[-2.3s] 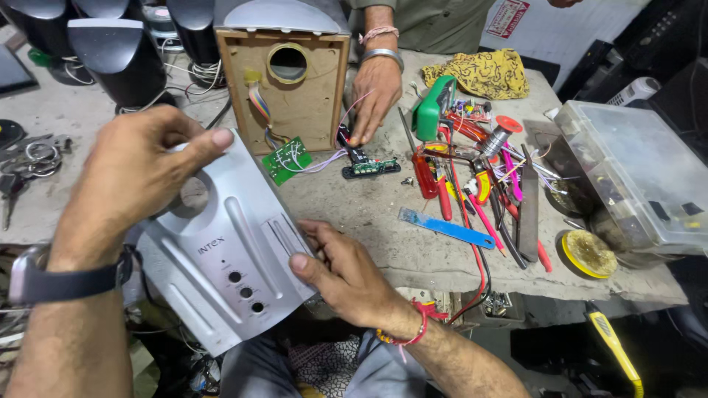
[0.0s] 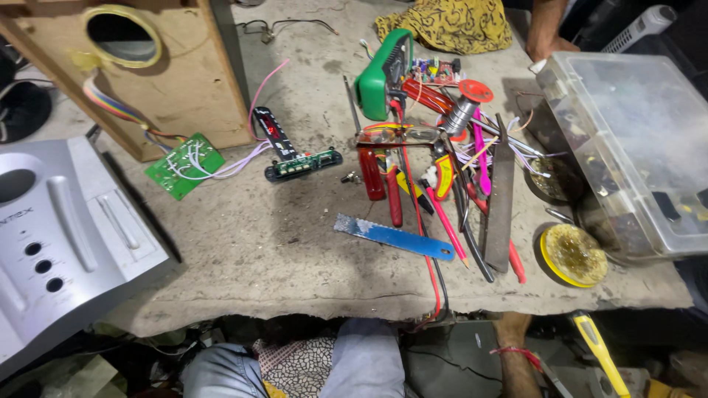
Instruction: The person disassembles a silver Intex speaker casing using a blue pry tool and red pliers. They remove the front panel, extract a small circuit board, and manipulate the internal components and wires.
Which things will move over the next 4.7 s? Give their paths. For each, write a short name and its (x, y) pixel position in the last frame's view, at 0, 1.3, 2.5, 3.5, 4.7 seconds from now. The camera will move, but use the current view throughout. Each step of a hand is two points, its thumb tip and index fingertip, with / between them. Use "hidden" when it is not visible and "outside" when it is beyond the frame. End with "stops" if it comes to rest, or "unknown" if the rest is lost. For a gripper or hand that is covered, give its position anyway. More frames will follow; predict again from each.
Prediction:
silver Intex speaker front panel: hidden (64, 243) (10, 217) (85, 189) (143, 225)
right hand: (492, 277)/(500, 269) (515, 288)/(521, 287) (382, 263)/(388, 258) (157, 238)/(165, 209) (247, 233)/(254, 194)

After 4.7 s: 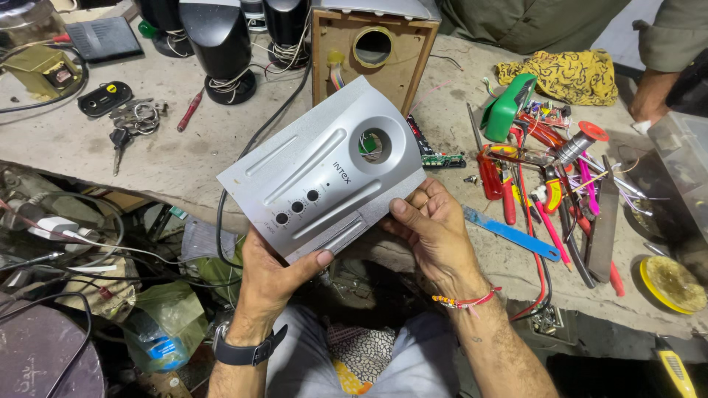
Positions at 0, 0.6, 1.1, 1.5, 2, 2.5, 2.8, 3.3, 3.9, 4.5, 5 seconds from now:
silver Intex speaker front panel: (326, 177) (338, 173) (337, 188) (358, 183) (354, 179) (330, 187) (329, 188) (317, 193) (311, 183) (329, 180) (329, 180)
blue flat blade pry tool: (511, 234) (511, 234) (511, 234) (511, 234) (511, 234) (511, 234) (501, 229) (539, 261) (490, 278) (394, 259) (386, 258)
left hand: (327, 255)/(299, 204) (341, 254)/(308, 201) (312, 251)/(283, 201) (335, 244)/(306, 186) (341, 232)/(305, 187) (316, 236)/(284, 193) (315, 239)/(282, 194) (310, 238)/(276, 197) (313, 228)/(269, 194) (325, 228)/(279, 196) (328, 228)/(283, 202)
right hand: (397, 200)/(399, 175) (403, 199)/(403, 174) (404, 220)/(420, 181) (409, 224)/(423, 193) (400, 223)/(416, 195) (464, 223)/(480, 200) (500, 250)/(517, 239) (548, 276)/(561, 274) (497, 291)/(509, 288) (407, 276)/(415, 259) (396, 275)/(405, 259)

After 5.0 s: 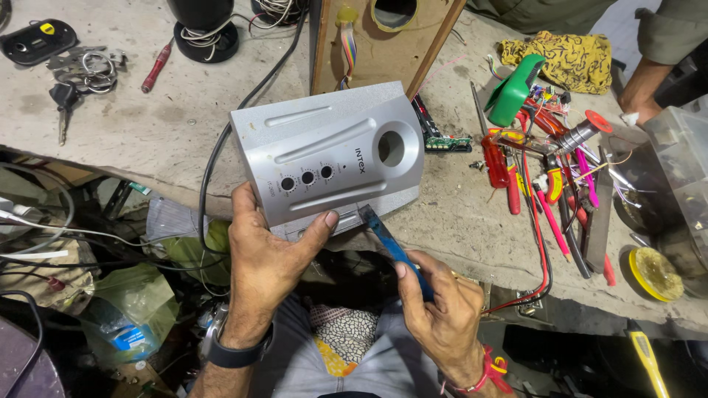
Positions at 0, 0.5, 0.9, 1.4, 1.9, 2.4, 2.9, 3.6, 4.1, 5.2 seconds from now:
silver Intex speaker front panel: (332, 161) (329, 162) (333, 161) (338, 160) (339, 161) (339, 161) (338, 161) (348, 161) (322, 164) (313, 154)
blue flat blade pry tool: (395, 250) (386, 259) (397, 258) (436, 242) (421, 234) (418, 234) (420, 234) (525, 216) (503, 216) (497, 222)
left hand: (330, 216)/(278, 184) (330, 217)/(274, 183) (332, 217)/(278, 183) (334, 217)/(280, 180) (336, 217)/(280, 179) (336, 217)/(282, 180) (337, 217)/(284, 181) (338, 215)/(286, 178) (313, 229)/(268, 186) (298, 215)/(272, 160)
right hand: (401, 267)/(411, 250) (384, 273)/(394, 265) (408, 273)/(414, 254) (453, 247)/(463, 234) (428, 236)/(438, 227) (424, 236)/(435, 228) (432, 241)/(443, 235) (536, 229)/(547, 221) (522, 241)/(530, 231) (538, 271)/(539, 255)

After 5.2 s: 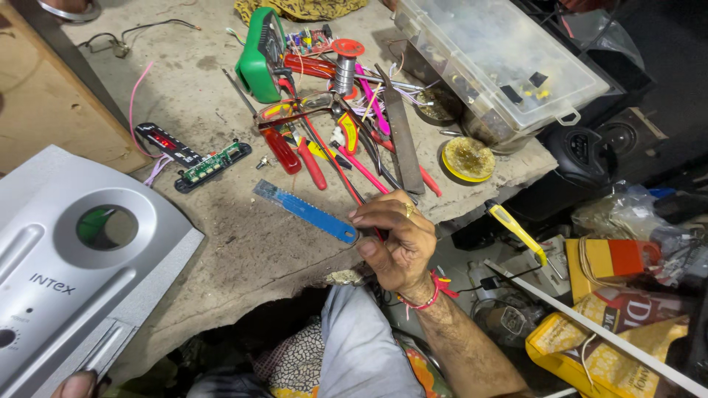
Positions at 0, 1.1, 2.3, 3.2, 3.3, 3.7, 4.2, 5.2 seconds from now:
silver Intex speaker front panel: (61, 276) (65, 279) (74, 272) (69, 274) (67, 275) (68, 275) (69, 273) (297, 296)
blue flat blade pry tool: (306, 211) (306, 211) (318, 214) (322, 210) (322, 209) (335, 208) (343, 201) hidden
left hand: (86, 357)/(2, 322) (88, 387)/(4, 341) (79, 395)/(23, 334) (117, 348)/(21, 336) (121, 344)/(21, 337) (120, 341)/(21, 339) (120, 339)/(22, 337) outside
right hand: (357, 243)/(359, 219) (364, 213)/(368, 209) (343, 235)/(353, 209) (339, 221)/(347, 197) (339, 220)/(347, 198) (344, 204)/(362, 188) (350, 201)/(366, 188) (330, 231)/(325, 194)

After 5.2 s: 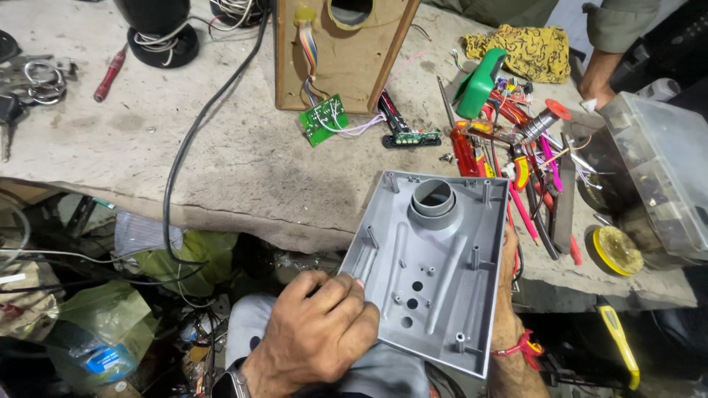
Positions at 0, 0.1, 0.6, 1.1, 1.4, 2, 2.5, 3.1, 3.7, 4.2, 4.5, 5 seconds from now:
silver Intex speaker front panel: (429, 271) (428, 276) (428, 275) (428, 285) (426, 284) (348, 184) (320, 173) (321, 173) (310, 177) (290, 185) (271, 189) (277, 189)
left hand: (368, 323)/(364, 303) (367, 324)/(365, 304) (339, 298)/(348, 292) (319, 294)/(297, 290) (323, 294)/(293, 287) (317, 282)/(293, 233) (304, 270)/(283, 220) (303, 275)/(285, 219) (300, 277)/(290, 214) (272, 281)/(271, 218) (256, 287)/(259, 227) (264, 286)/(266, 227)
right hand: (460, 239)/(471, 208) (461, 240)/(471, 209) (457, 253)/(469, 219) (450, 274)/(469, 230) (441, 279)/(466, 227) (410, 273)/(451, 213) (408, 279)/(431, 226) (412, 270)/(429, 228) (412, 269)/(430, 226) (406, 272)/(428, 226) (407, 271)/(428, 225) (405, 277)/(430, 228)

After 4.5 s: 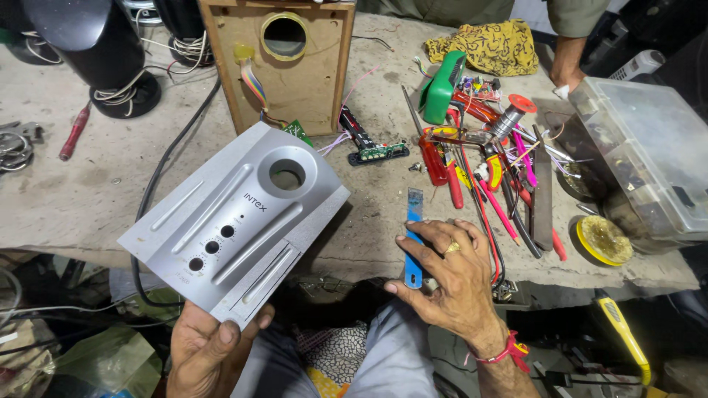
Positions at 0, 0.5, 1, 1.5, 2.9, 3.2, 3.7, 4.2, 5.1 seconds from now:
silver Intex speaker front panel: (239, 223) (244, 223) (249, 221) (252, 219) (271, 228) (278, 228) stops
small green circuit board with black faceplate: (378, 153) (378, 153) (378, 153) (378, 153) (310, 287) (316, 285) (319, 284) (320, 283) (337, 284)
left hand: (228, 325)/(234, 261) (235, 323)/(240, 261) (236, 322)/(242, 256) (241, 321)/(251, 261) (295, 336)/(289, 281) (303, 339)/(298, 290) (308, 341)/(299, 291) (310, 341)/(301, 295) (307, 346)/(299, 295)
right hand: (387, 288)/(401, 239) (386, 294)/(404, 241) (393, 282)/(406, 239) (393, 280)/(406, 235) (343, 278)/(326, 264) (339, 275)/(326, 263) (341, 271)/(348, 235) (344, 272)/(351, 236) (363, 286)/(352, 281)

